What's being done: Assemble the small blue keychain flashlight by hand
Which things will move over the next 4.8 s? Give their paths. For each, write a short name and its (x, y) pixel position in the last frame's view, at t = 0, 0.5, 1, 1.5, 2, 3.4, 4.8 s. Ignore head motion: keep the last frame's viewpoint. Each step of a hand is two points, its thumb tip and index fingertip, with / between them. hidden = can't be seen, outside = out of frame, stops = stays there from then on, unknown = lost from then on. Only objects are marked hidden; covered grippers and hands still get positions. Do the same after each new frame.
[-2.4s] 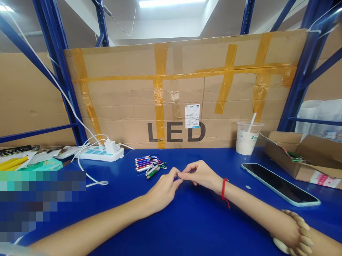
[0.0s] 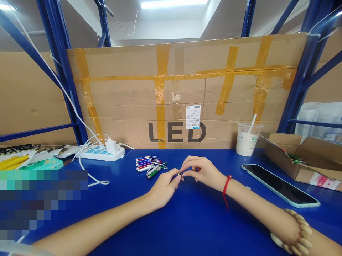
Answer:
left hand: (181, 174)/(182, 182) (182, 173)/(182, 185) (180, 171)/(180, 185) (179, 177)/(186, 179) (177, 180)/(187, 180) (178, 175)/(181, 174) (181, 177)/(185, 178)
right hand: (182, 173)/(180, 174) (183, 172)/(182, 177) (181, 174)/(182, 177) (182, 172)/(183, 175) (180, 178)/(183, 183) (177, 173)/(182, 173) (178, 172)/(182, 173)

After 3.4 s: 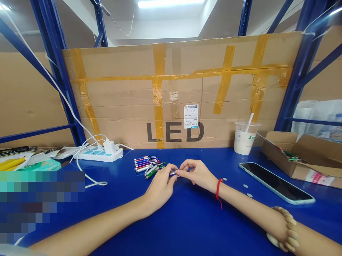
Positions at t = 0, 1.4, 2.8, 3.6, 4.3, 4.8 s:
left hand: (175, 174)/(179, 173) (179, 176)/(183, 177) (178, 175)/(181, 183) (180, 178)/(183, 185) (175, 174)/(179, 172) (175, 174)/(180, 170)

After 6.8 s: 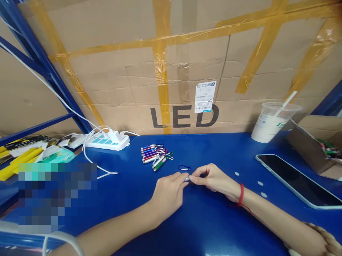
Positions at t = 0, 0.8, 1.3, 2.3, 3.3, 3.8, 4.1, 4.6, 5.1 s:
small blue keychain flashlight: (185, 179) (179, 172) (182, 177) (189, 190) (189, 189) (191, 196) (191, 195) (193, 197) (191, 194)
left hand: (184, 180)/(189, 181) (182, 173)/(187, 174) (186, 178)/(189, 182) (189, 189)/(191, 195) (188, 189)/(189, 194) (191, 196)/(192, 202) (191, 195)/(193, 202) (189, 197)/(190, 205) (191, 193)/(193, 202)
right hand: (185, 181)/(191, 183) (184, 169)/(186, 172) (187, 183)/(187, 178) (192, 195)/(197, 193) (195, 188)/(196, 194) (199, 193)/(199, 205) (199, 193)/(199, 204) (199, 193)/(201, 206) (195, 190)/(200, 205)

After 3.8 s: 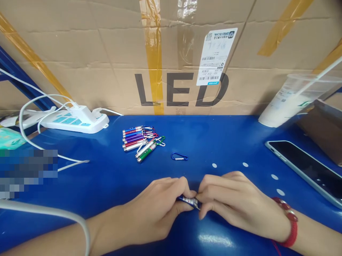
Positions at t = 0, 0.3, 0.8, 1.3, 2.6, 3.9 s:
small blue keychain flashlight: (188, 201) (188, 198) (190, 200) (188, 195) (188, 192) (187, 200)
left hand: (188, 199)/(189, 210) (187, 199)/(190, 209) (184, 199)/(185, 212) (187, 195)/(190, 207) (186, 192)/(194, 199) (185, 197)/(187, 206)
right hand: (201, 200)/(199, 213) (201, 199)/(198, 211) (199, 197)/(201, 212) (193, 192)/(200, 212) (191, 193)/(204, 218) (192, 199)/(197, 206)

